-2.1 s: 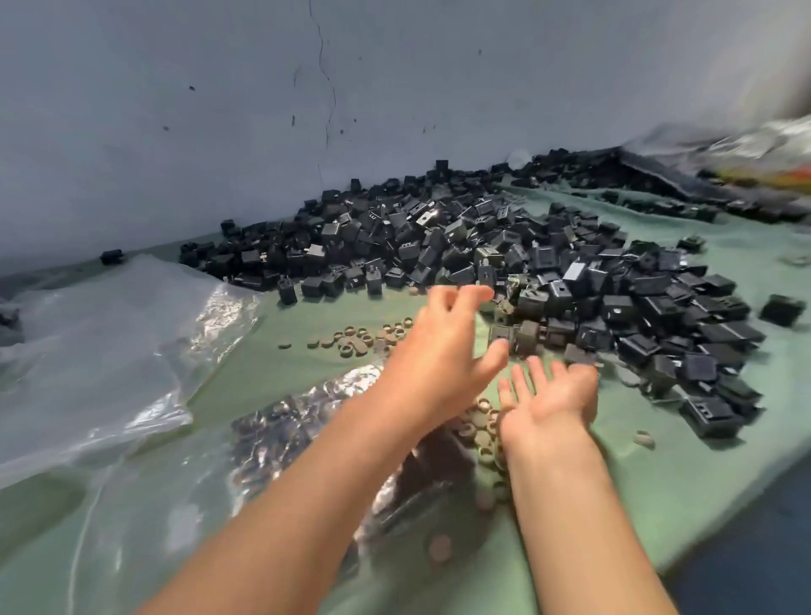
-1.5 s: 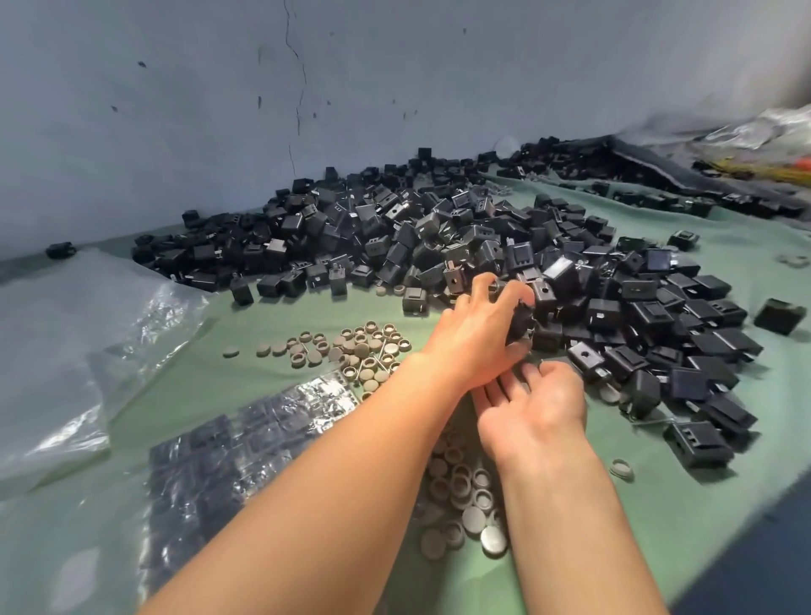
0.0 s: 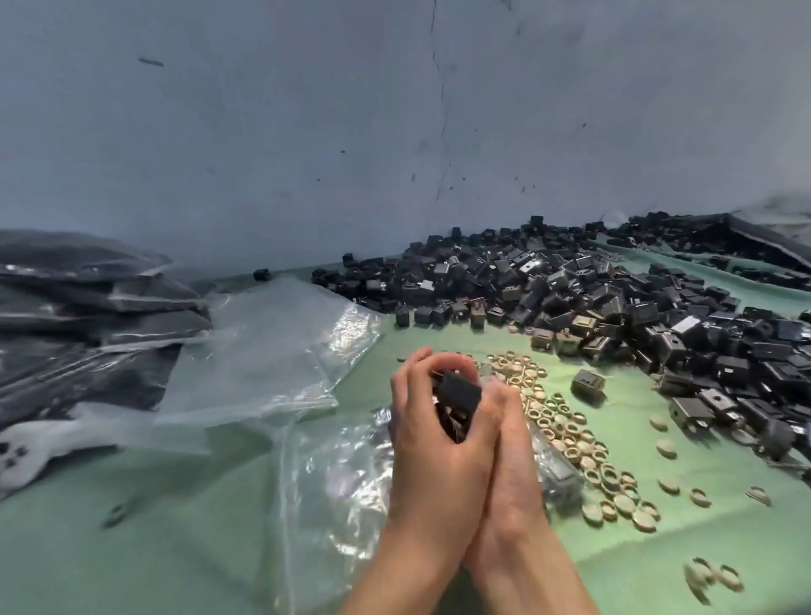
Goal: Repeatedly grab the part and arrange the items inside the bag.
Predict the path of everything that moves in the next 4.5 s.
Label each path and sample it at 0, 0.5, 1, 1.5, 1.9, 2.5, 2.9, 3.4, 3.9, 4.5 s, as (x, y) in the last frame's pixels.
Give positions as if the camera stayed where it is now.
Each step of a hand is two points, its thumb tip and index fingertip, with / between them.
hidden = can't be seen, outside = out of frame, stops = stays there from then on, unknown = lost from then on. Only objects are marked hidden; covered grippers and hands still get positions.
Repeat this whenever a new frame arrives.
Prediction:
clear zip bag of black chargers: (374, 488) (374, 488) (374, 488) (374, 488) (374, 488) (409, 488) (408, 481) (408, 485) (400, 485) (368, 470)
handful of black chargers: (456, 403) (410, 438) (459, 429) (450, 427) (437, 421) (436, 391) (436, 380) (450, 400) (440, 405) (400, 416)
black charger plug: hidden (166, 490) (214, 517) (248, 524) (264, 488) (308, 480) (322, 432) (370, 415) hidden hidden
left hand: (507, 385)/(475, 359) (208, 462)/(182, 433) (233, 516)/(220, 479) (272, 525)/(259, 490) (289, 499)/(246, 496) (306, 472)/(306, 479) (309, 455)/(327, 452) (320, 432)/(347, 432) (311, 455)/(340, 440) (307, 401)/(317, 383)

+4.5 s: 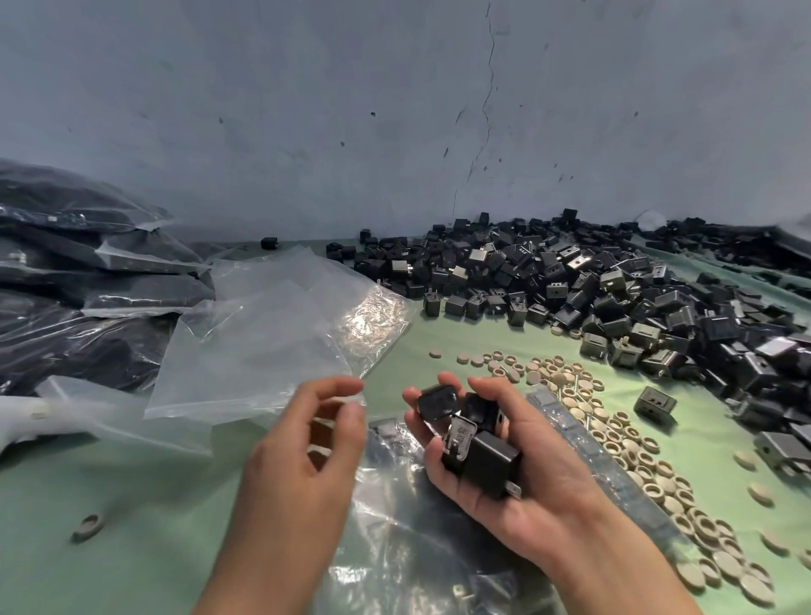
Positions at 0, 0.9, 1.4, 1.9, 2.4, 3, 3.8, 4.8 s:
clear zip bag of black chargers: (456, 526) (456, 526) (456, 526) (456, 526) (441, 508) (443, 507) (451, 524) (451, 524)
handful of black chargers: (471, 437) (489, 443) (508, 442) (506, 445) (502, 444) (503, 446) (465, 445) (505, 483)
black charger plug: hidden (269, 464) (281, 517) (329, 506) (366, 473) (392, 467) hidden hidden
black charger plug: hidden hidden hidden hidden hidden hidden (461, 464) (298, 536)
left hand: (360, 412)/(368, 386) (308, 465)/(283, 448) (325, 517)/(297, 485) (312, 484)/(326, 457) (334, 460)/(330, 463) (361, 470)/(374, 455) (464, 479)/(443, 419) (325, 561)/(311, 511)
right hand: (456, 375)/(429, 377) (467, 374)/(429, 377) (492, 373)/(457, 374) (489, 374)/(455, 377) (486, 377)/(454, 379) (487, 377)/(457, 379) (452, 377)/(433, 375) (492, 421)/(488, 427)

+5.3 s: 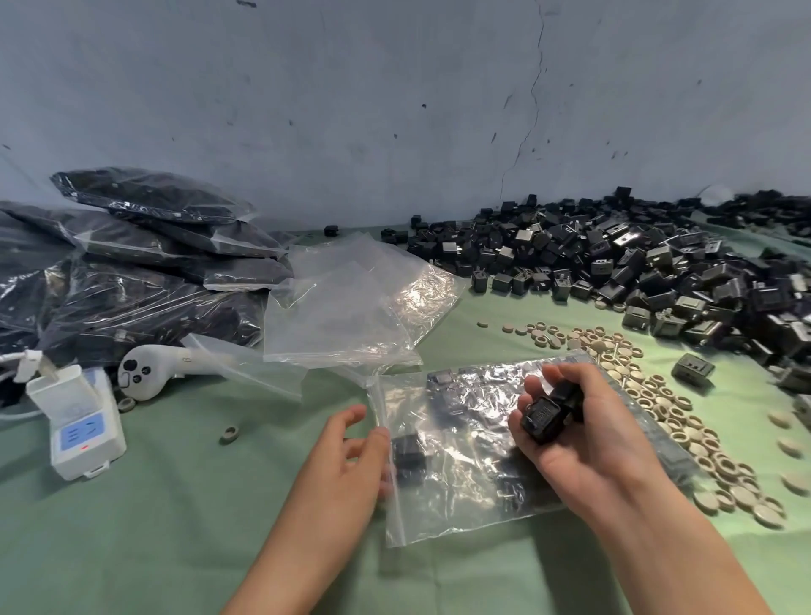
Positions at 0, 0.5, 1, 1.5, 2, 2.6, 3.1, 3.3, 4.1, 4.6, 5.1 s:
clear zip bag of black chargers: (501, 444) (500, 443) (503, 445) (465, 473) (465, 473) (465, 473) (502, 446) (504, 444) (501, 450) (506, 442) (493, 451)
handful of black chargers: (551, 411) (549, 410) (540, 395) (468, 428) hidden hidden hidden hidden hidden hidden hidden
black charger plug: (407, 453) (441, 437) (454, 423) hidden hidden hidden hidden hidden hidden hidden hidden
black charger plug: hidden hidden hidden (439, 385) (360, 423) (405, 470) (420, 463) (430, 468) (465, 455) (470, 450) hidden
black charger plug: hidden hidden hidden hidden (475, 436) (534, 428) (534, 422) (533, 419) (526, 411) (511, 373) (451, 368)
left hand: (380, 429)/(375, 408) (419, 415)/(412, 393) (419, 411)/(424, 398) (413, 387)/(420, 363) (364, 416)/(352, 410) (379, 443)/(393, 466) (403, 428)/(394, 399) (412, 433)/(400, 401) (430, 441)/(430, 414) (444, 443)/(453, 426) (357, 407)/(371, 402)
right hand: (538, 363)/(539, 371) (535, 363)/(535, 369) (540, 334)/(520, 355) (444, 352)/(413, 379) (453, 361)/(426, 380) (515, 371)/(488, 375) (517, 366)/(489, 372) (517, 366)/(489, 371) (506, 380)/(484, 365) (497, 378)/(490, 347) (440, 390)/(445, 350)

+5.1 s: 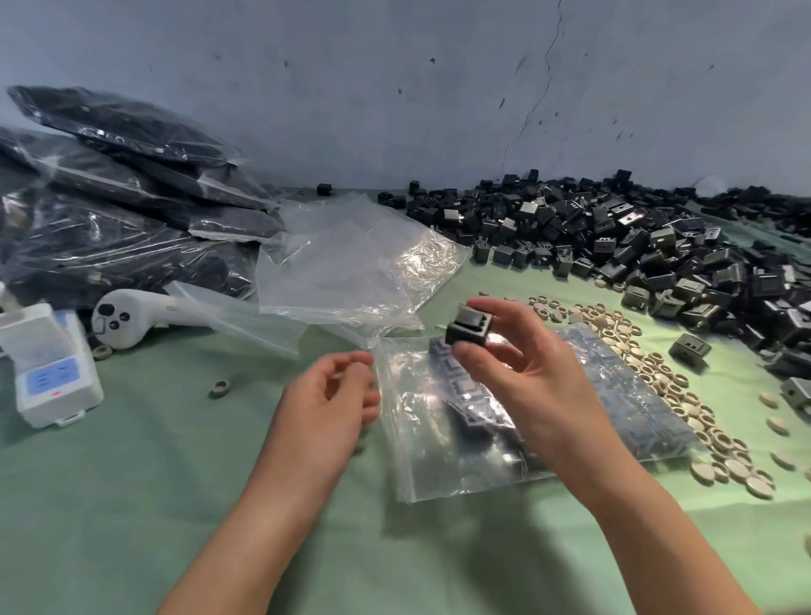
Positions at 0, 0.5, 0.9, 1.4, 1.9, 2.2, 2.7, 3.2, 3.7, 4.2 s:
clear zip bag of black chargers: (507, 425) (507, 425) (507, 425) (507, 425) (520, 407) (523, 407) (527, 404) (527, 403) (521, 406) (528, 405)
black charger plug: (469, 327) (403, 364) (334, 415) (408, 451) (446, 446) (450, 450) (453, 457) (466, 460) (477, 455) (478, 469)
left hand: (361, 365)/(377, 361) (380, 357)/(399, 354) (333, 399)/(322, 385) (401, 421)/(420, 435) (429, 427)/(448, 428) (428, 424)/(439, 430) (435, 419)/(451, 429) (434, 417)/(438, 419) (449, 425)/(437, 446) (455, 436)/(442, 458)
right hand: (456, 349)/(463, 308) (383, 399)/(401, 345) (476, 344)/(469, 304) (505, 331)/(504, 296) (515, 333)/(519, 297) (503, 344)/(501, 311) (466, 412)/(453, 365) (464, 410)/(457, 365) (488, 372)/(473, 347) (487, 473)/(469, 375)

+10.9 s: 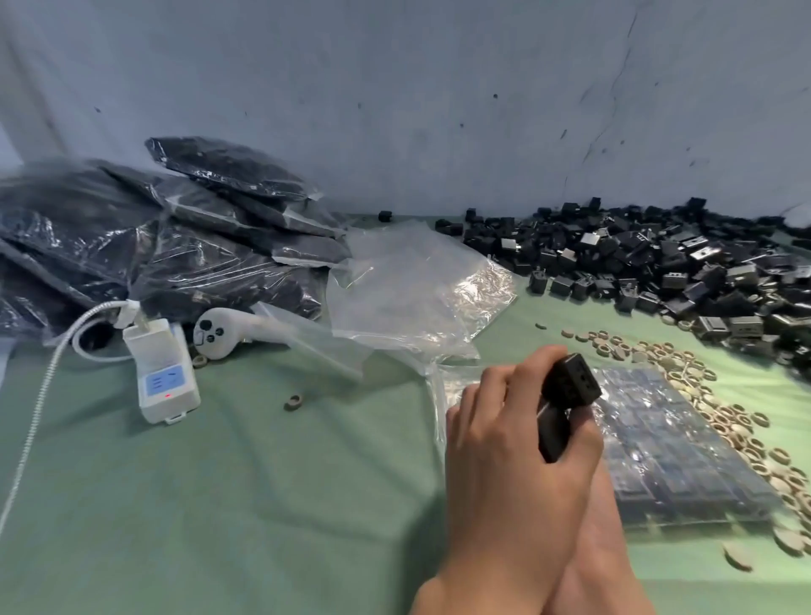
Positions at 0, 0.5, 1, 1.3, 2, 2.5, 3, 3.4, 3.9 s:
clear zip bag of black chargers: (621, 444) (621, 444) (621, 444) (621, 444) (621, 444) (567, 448) (569, 447) (563, 453) (563, 453)
handful of black chargers: (566, 399) (520, 371) (536, 404) (575, 397) (614, 402) (619, 401) (610, 394) (603, 394) (566, 412)
black charger plug: hidden hidden (409, 346) (420, 412) (442, 392) (454, 392) (484, 378) (479, 377) hidden
left hand: (599, 425)/(579, 348) (553, 397)/(531, 317) (426, 346)/(425, 338) (430, 405)/(416, 394) (451, 405)/(457, 379) (435, 391)/(438, 368) (475, 370)/(470, 353) (423, 366)/(413, 347) (552, 392)/(539, 362)

